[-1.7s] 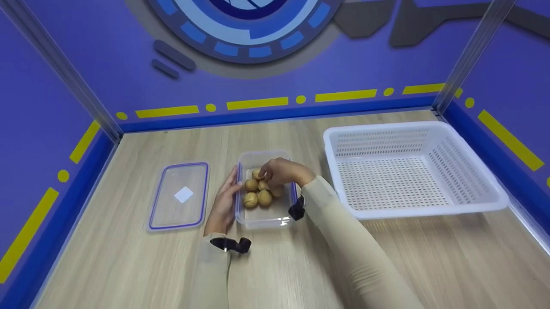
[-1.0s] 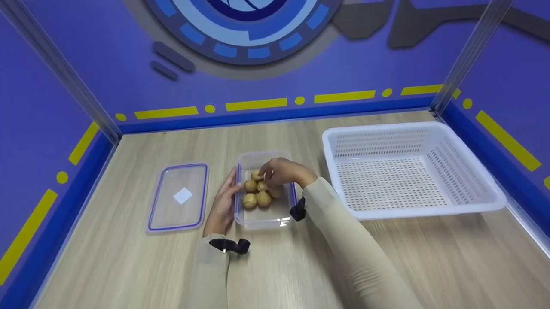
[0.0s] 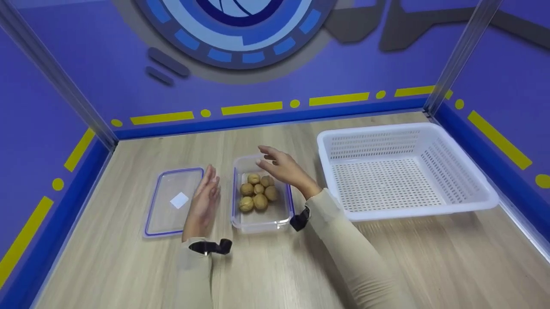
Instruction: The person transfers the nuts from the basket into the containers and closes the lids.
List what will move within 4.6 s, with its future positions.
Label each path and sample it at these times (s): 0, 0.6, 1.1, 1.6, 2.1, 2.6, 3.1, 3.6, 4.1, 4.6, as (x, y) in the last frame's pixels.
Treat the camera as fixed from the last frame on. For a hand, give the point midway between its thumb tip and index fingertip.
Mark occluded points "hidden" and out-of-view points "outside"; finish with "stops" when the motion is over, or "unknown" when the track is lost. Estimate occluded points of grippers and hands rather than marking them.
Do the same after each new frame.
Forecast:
clear plastic lid with blue rim: (174, 202) (174, 202) (174, 202) (174, 202) (174, 202) (176, 203) (174, 211) (173, 211) (176, 204) (191, 192)
left hand: (217, 176) (178, 174) (149, 180) (142, 190) (146, 200) (148, 205) (151, 207) (152, 205) (156, 199) (172, 189)
right hand: (262, 158) (258, 155) (231, 168) (212, 191) (215, 202) (212, 208) (206, 214) (208, 215) (202, 207) (223, 189)

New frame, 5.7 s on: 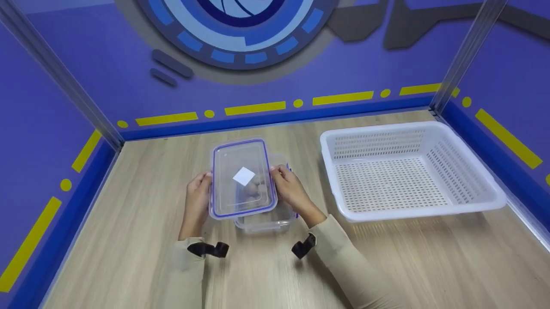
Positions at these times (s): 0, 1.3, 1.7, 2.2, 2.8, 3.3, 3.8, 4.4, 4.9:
clear plastic lid with blue rim: (242, 179) (259, 159) (258, 155) (255, 157) (254, 166) (257, 170) (260, 174) (262, 178) (262, 184)
left hand: (217, 176) (230, 163) (229, 161) (229, 165) (227, 167) (228, 171) (233, 174) (236, 179) (237, 189)
right hand: (274, 175) (294, 163) (296, 160) (294, 161) (293, 161) (295, 164) (294, 167) (293, 168) (293, 173)

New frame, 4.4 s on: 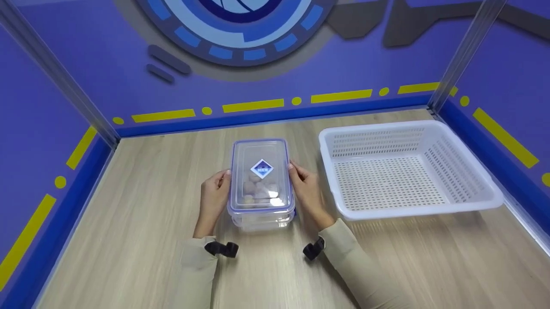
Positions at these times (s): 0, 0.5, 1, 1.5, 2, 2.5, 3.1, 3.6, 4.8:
clear plastic lid with blue rim: (260, 176) (260, 182) (262, 186) stops
left hand: (234, 177) (235, 187) (236, 192) (235, 194) (235, 195) (233, 187) (236, 189) (233, 187) (235, 183)

